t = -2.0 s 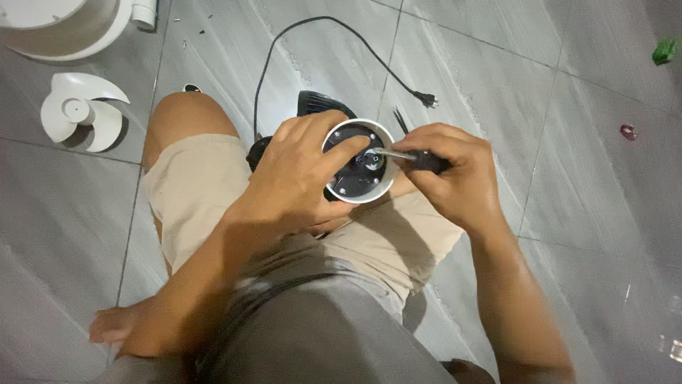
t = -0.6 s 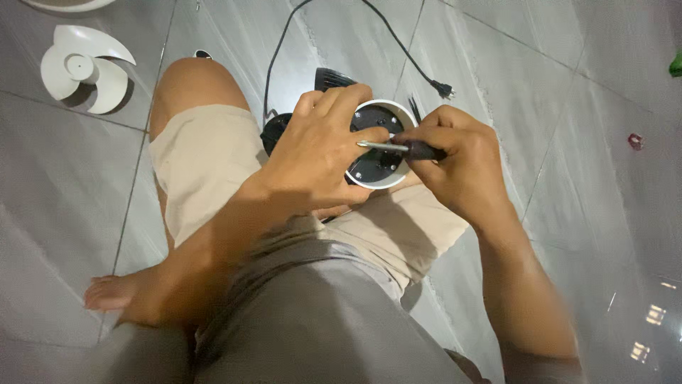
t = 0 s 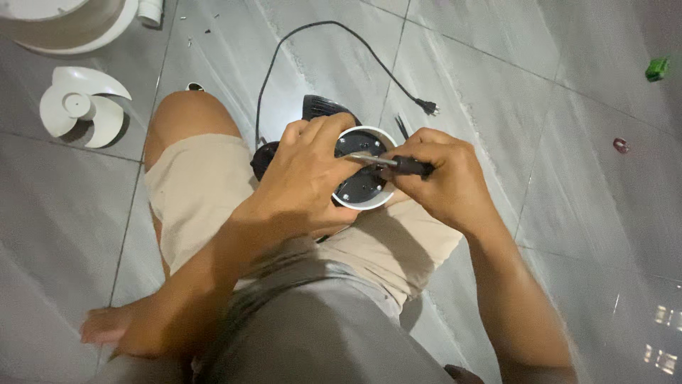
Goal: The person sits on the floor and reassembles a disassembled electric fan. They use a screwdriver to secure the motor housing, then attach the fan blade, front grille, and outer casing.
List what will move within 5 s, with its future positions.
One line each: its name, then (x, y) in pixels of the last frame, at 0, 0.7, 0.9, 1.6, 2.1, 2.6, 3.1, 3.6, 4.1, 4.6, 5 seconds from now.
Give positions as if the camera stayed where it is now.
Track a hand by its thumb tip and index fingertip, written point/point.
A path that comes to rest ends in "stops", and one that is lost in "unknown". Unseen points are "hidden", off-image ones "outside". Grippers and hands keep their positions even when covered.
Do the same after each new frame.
black-handled screwdriver: (399, 164) (441, 177) (438, 179) (432, 179) (426, 175) (420, 173) (406, 172) (414, 169) (411, 173) stops
right hand: (391, 176)/(385, 158) (451, 186)/(450, 169) (448, 187)/(449, 170) (439, 188)/(438, 171) (441, 188)/(436, 175) (455, 195)/(426, 172) (428, 193)/(431, 176) (435, 198)/(464, 183) (428, 206)/(460, 187) (433, 195)/(447, 170) (445, 194)/(460, 170)

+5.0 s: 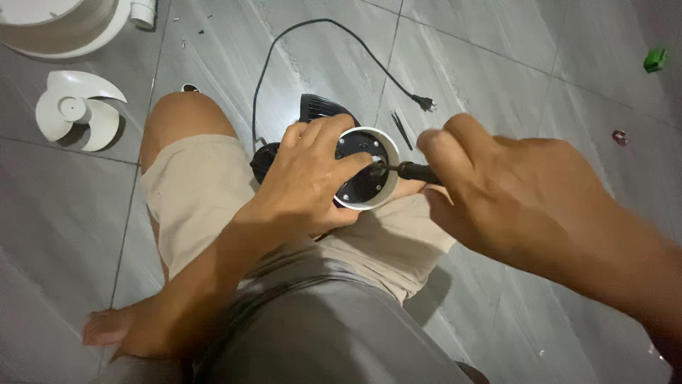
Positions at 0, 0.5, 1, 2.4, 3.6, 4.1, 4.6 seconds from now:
right hand: (439, 189)/(454, 165) (435, 181)/(446, 169) (419, 191)/(444, 168) (412, 197)/(436, 161) (414, 189)/(449, 180) (426, 190)/(436, 162) (437, 193)/(427, 170)

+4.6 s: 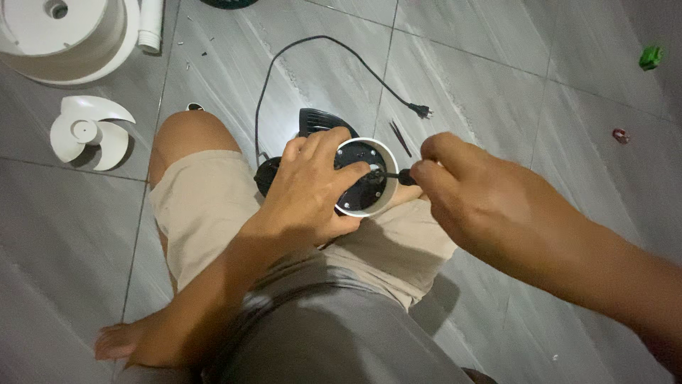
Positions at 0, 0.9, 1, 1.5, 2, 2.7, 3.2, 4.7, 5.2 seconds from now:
black-handled screwdriver: (406, 177) (430, 171) (488, 137) (417, 160) (420, 153) (424, 154) (412, 155) (402, 151) (401, 152)
black conical motor cover: (266, 177) (266, 177) (266, 177) (266, 177) (266, 177) (283, 194) (281, 176) (428, 230) (441, 226)
left hand: (360, 219)/(368, 171) (364, 218)/(359, 151) (363, 215)/(356, 142) (361, 212)/(352, 129) (298, 240)/(262, 135) (288, 221)/(264, 154) (269, 203)/(229, 137) (340, 228)/(380, 183) (353, 217)/(395, 167)
right hand: (437, 200)/(427, 177) (489, 187)/(471, 165) (538, 136)/(514, 137) (386, 177)/(387, 154) (392, 168)/(387, 152) (395, 170)/(391, 157) (388, 172)/(386, 154) (379, 169)/(375, 153) (378, 168)/(376, 151)

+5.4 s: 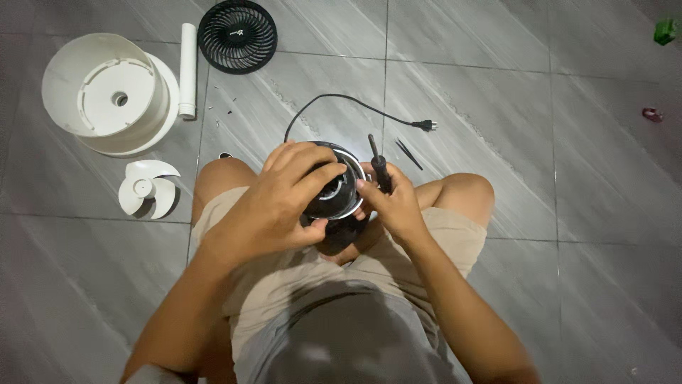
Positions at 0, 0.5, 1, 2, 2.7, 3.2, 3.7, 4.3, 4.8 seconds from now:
black-handled screwdriver: (379, 165) (377, 169) (384, 167) (395, 159) (380, 183) (402, 173) (395, 182) (426, 164) (403, 192)
white-rimmed fan motor housing with rear grille and cord: (341, 192) (337, 200) (340, 193) (339, 196) (321, 191) (318, 192) (313, 193) (316, 192) (317, 199)
black conical motor cover: (327, 189) (314, 188) (338, 172) (327, 186) (254, 191) (257, 187) (252, 184) (242, 184) (276, 182)
left hand: (324, 218)/(343, 169) (325, 224)/(343, 174) (338, 223)/(354, 165) (354, 238)/(324, 150) (349, 221)/(306, 140) (350, 222)/(307, 141) (348, 222)/(305, 140) (342, 228)/(308, 143) (339, 231)/(321, 168)
right hand: (360, 183)/(359, 171) (358, 187)/(356, 172) (371, 179)/(363, 169) (378, 175)/(372, 164) (340, 204)/(362, 181) (352, 184)/(381, 176) (344, 202)/(374, 172) (401, 171)/(398, 176) (369, 202)/(379, 175)

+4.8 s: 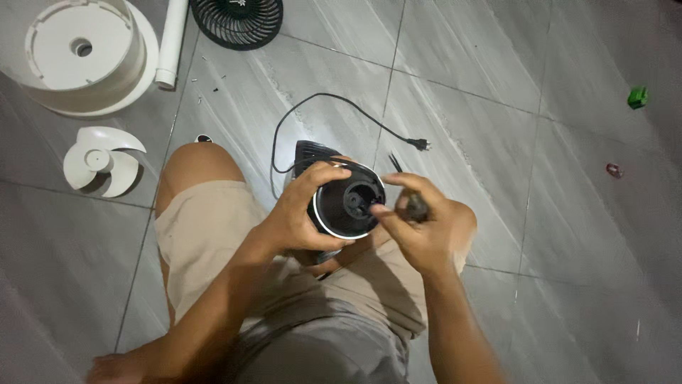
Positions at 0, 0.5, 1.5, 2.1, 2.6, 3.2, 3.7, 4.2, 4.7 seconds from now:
black-handled screwdriver: (417, 208) (399, 193) (393, 205) (433, 187) (390, 188) (345, 91) (246, 67) (237, 49) (226, 49)
white-rimmed fan motor housing with rear grille and cord: (334, 205) (332, 198) (334, 202) (338, 205) (336, 208) (305, 198) (247, 141) (243, 115) (249, 117)
black conical motor cover: (352, 203) (349, 196) (348, 199) (341, 202) (337, 202) (324, 209) hidden hidden hidden
left hand: (349, 241)/(346, 174) (348, 237)/(343, 166) (353, 241)/(346, 160) (347, 239)/(334, 172) (346, 239)/(332, 172) (334, 245)/(305, 172) (246, 163)/(260, 128) (213, 106)/(214, 79) (220, 108)/(211, 75)
right hand: (380, 213)/(393, 187) (362, 219)/(371, 167) (355, 224)/(364, 179) (413, 199)/(407, 184) (368, 204)/(377, 206) (332, 104)/(329, 97) (240, 76)/(240, 72) (234, 57)/(230, 53) (224, 49)/(228, 51)

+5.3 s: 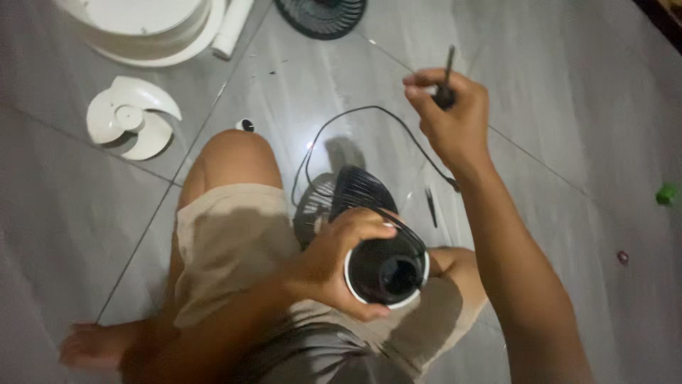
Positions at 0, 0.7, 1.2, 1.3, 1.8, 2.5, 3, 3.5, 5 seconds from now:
black-handled screwdriver: (444, 94) (467, 311) (444, 292) (438, 294) (428, 293) (528, 332) (490, 342) (478, 332) (443, 304)
white-rimmed fan motor housing with rear grille and cord: (373, 254) (386, 257) (386, 256) (387, 257) (387, 261) (394, 261) (395, 264) (396, 263) (390, 261)
black conical motor cover: (387, 271) (400, 269) (400, 269) (400, 270) (400, 273) (408, 274) stops
left hand: (380, 311)/(385, 232) (395, 315)/(411, 239) (396, 315)/(413, 239) (397, 317)/(413, 241) (397, 318)/(414, 245) (397, 318)/(412, 245) (398, 314)/(414, 245) stops
right hand: (410, 93)/(410, 88) (434, 306)/(437, 295) (425, 295)/(423, 282) (423, 295)/(422, 282) (426, 296)/(426, 291) (523, 348)/(520, 311) (506, 370)/(505, 356) (500, 360)/(495, 350) (480, 346)/(468, 309)

